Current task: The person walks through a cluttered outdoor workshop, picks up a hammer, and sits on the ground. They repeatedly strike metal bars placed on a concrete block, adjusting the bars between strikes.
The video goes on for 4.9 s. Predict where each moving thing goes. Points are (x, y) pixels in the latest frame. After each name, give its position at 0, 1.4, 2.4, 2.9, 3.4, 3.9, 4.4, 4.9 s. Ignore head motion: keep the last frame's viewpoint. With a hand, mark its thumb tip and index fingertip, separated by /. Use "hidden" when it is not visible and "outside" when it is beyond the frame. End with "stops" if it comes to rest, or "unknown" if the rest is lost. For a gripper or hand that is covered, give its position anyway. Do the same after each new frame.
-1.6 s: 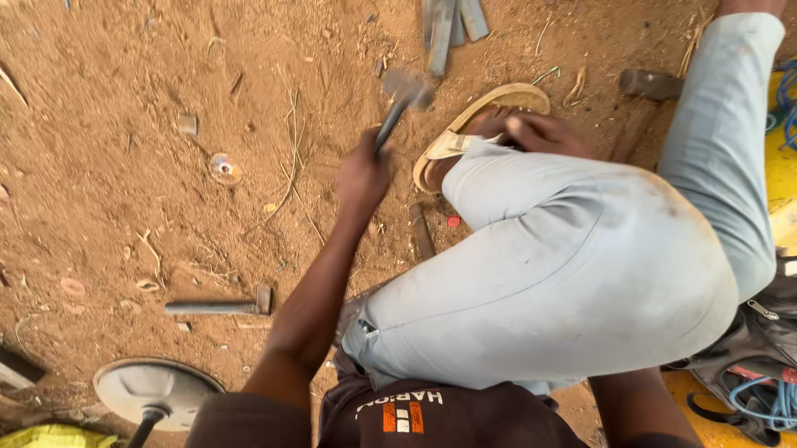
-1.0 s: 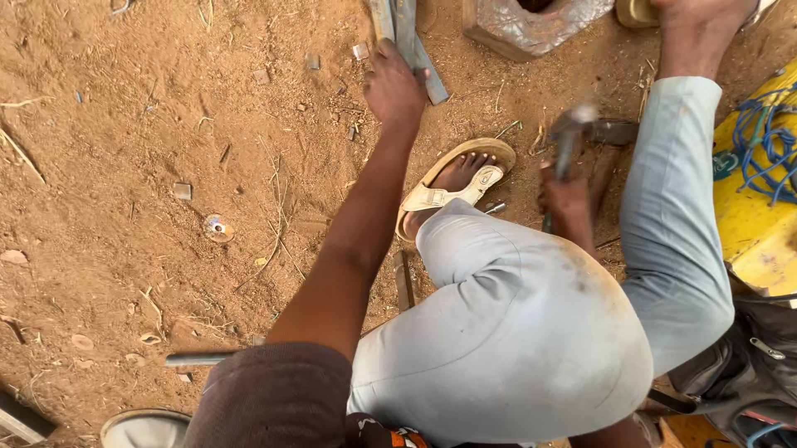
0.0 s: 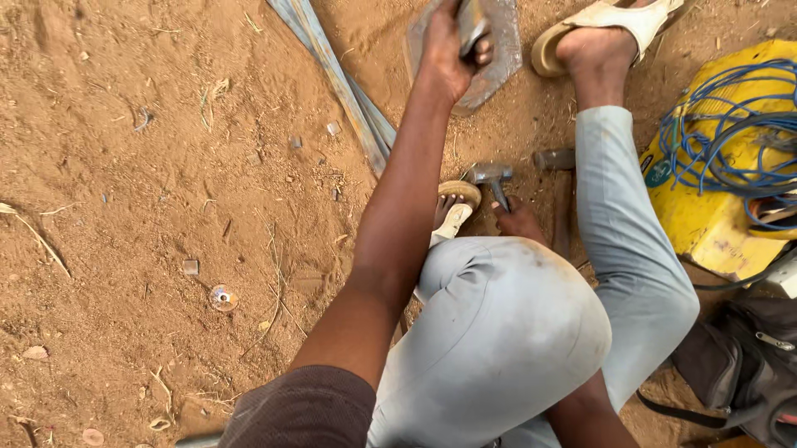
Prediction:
ball-peen hammer with metal handle: (496, 188) (512, 147) (488, 46) (493, 26) hidden hidden hidden hidden
flat steel bar: (472, 19) (458, 73) (442, 76) stops
left hand: outside/(481, 4) (431, 122)/(436, 139) (412, 150)/(415, 164) (409, 158)/(412, 177) (403, 169)/(407, 187) stops
right hand: (493, 202)/(498, 206) (506, 170)/(505, 175) (497, 60)/(512, 44) (488, 44)/(517, 20) (509, 8)/outside outside (522, 3)/(537, 1) outside

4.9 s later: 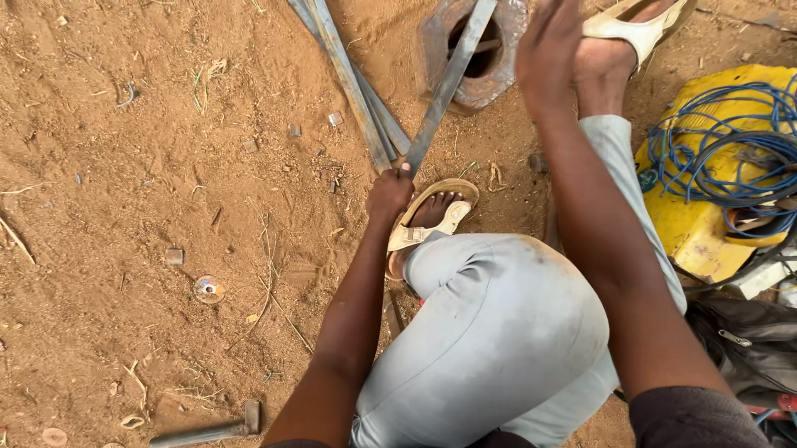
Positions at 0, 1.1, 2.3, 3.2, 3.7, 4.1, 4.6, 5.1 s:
ball-peen hammer with metal handle: hidden (533, 8) (518, 104) (550, 21) (534, 29) (512, 102) stops
flat steel bar: (451, 77) (452, 74) (503, 59) (461, 55) (463, 76) (481, 66) (494, 40) (456, 93)
left hand: (405, 165)/(403, 182) (406, 168)/(407, 186) (493, 49)/(520, 76) (432, 138)/(427, 143) (429, 159)/(427, 170) (469, 76)/(485, 96) (484, 22)/(507, 45) (431, 139)/(438, 166)
right hand: (541, 2)/(551, 3) (530, 12)/(529, 27) (507, 127)/(516, 129) (540, 54)/(538, 58) (531, 58)/(531, 66) (507, 125)/(511, 132) (504, 128)/(510, 134) (504, 132)/(507, 135)

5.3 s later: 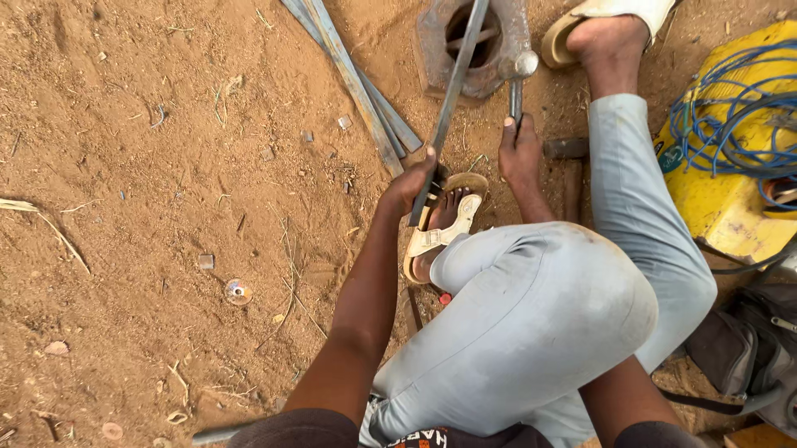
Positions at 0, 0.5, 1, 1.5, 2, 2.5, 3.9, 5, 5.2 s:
ball-peen hammer with metal handle: (516, 96) (549, 34) (524, 80) (519, 81) (519, 81) (534, 64) (510, 89) (529, 71) (522, 84)
flat steel bar: (453, 92) (457, 68) (465, 69) (487, 33) (469, 65) (452, 68) (450, 20) (456, 86) (482, 50)
left hand: (431, 150)/(439, 174) (423, 150)/(422, 170) (444, 111)/(454, 130) (479, 19)/(500, 41) (456, 83)/(470, 108) (438, 118)/(444, 140) (439, 16)/(463, 31) (438, 145)/(442, 157) (470, 76)/(486, 97)
right hand: (509, 117)/(511, 120) (516, 62)/(540, 32) (519, 101)/(523, 106) (509, 105)/(518, 110) (510, 107)/(514, 113) (528, 99)/(525, 103) (503, 114)/(509, 123) (524, 89)/(526, 97) (518, 109)/(524, 119)

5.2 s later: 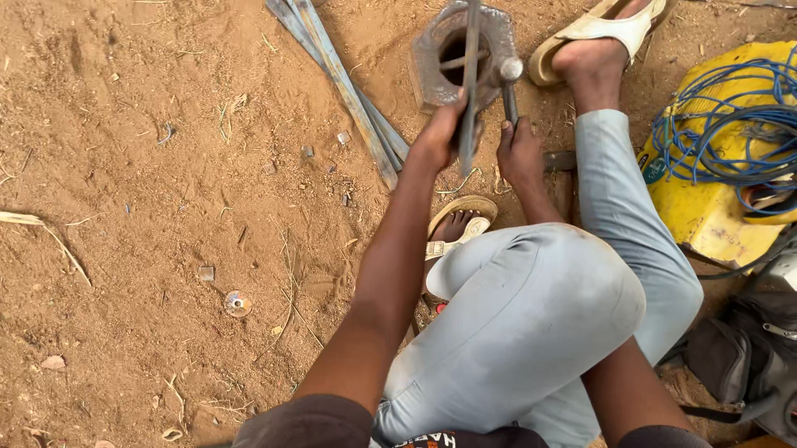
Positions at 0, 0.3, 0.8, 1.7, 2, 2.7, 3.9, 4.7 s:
ball-peen hammer with metal handle: (509, 100) (513, 98) (510, 101) (533, 205) (532, 207) (506, 174) (652, 104) (494, 49)
flat steel bar: (471, 68) (481, 37) (476, 37) (482, 100) (482, 89) (480, 62) (446, 92) (452, 82)
left hand: (460, 92)/(476, 112) (469, 23)/(489, 40) (468, 12)/(486, 31) (476, 45)/(479, 20) unknown
right hand: (506, 123)/(513, 133) (506, 123)/(512, 133) (505, 125)/(507, 134) (540, 225)/(537, 233) (538, 218)/(539, 232) (505, 188)/(509, 198) (566, 139)/(567, 125) (499, 68)/(502, 69)

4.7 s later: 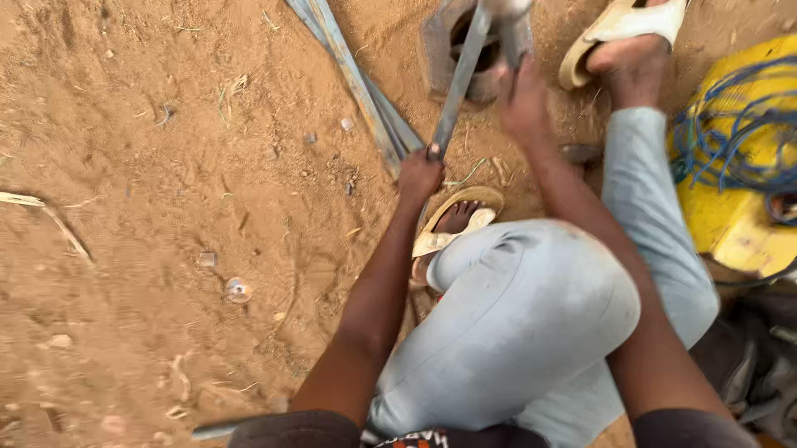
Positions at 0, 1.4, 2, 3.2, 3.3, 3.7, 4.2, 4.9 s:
ball-peen hammer with metal handle: (511, 40) (505, 113) (507, 116) (533, 49) (591, 4) (567, 27) outside (533, 98)
flat steel bar: (463, 72) (493, 20) (504, 15) (469, 50) (485, 28) (462, 58) (453, 84) (480, 32)
left hand: (435, 148)/(438, 167) (481, 7)/(509, 18) outside/(519, 10) (439, 125)/(435, 119) (436, 135)/(432, 126) (421, 160)/(417, 159) (410, 178)/(405, 174) (475, 45)/(499, 64)
right hand: (514, 60)/(518, 61) (497, 135)/(504, 146) (498, 136)/(505, 146) (530, 71)/(534, 75) (567, 65)/(560, 85) (559, 55)/(587, 22) (570, 46)/(573, 36) (526, 127)/(534, 131)

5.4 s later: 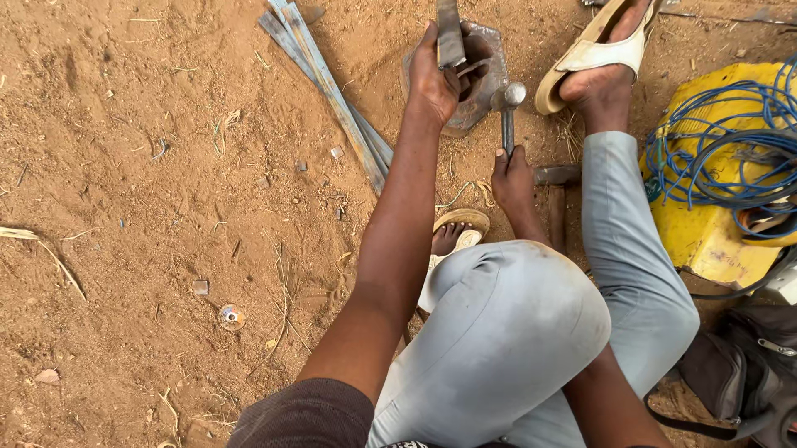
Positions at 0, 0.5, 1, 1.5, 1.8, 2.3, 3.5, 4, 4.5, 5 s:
ball-peen hammer with metal handle: (507, 126) (504, 143) (724, 44) (618, 16) (512, 54) (504, 120) (504, 126) (504, 127) (508, 164) (726, 82)
flat steel bar: (448, 27) (447, 88) (438, 112) (435, 109) (430, 119) (452, 94) (479, 17) (471, 26) (448, 103) (448, 78)
left hand: (435, 23)/(472, 34) (427, 176)/(419, 170) (405, 205)/(400, 202) (400, 201)/(396, 205) (399, 207)/(393, 205) (448, 136)/(454, 150) outside/(492, 15) (462, 8)/(483, 22) (447, 153)/(453, 158) (420, 134)/(418, 136)
right hand: (500, 152)/(507, 161) (499, 165)/(500, 178) (561, 98)/(566, 89) (574, 89)/(590, 56) (502, 90)/(514, 74) (503, 143)/(510, 152) (500, 151)/(503, 160) (500, 152)/(501, 162) (510, 181)/(505, 197) (678, 98)/(643, 82)

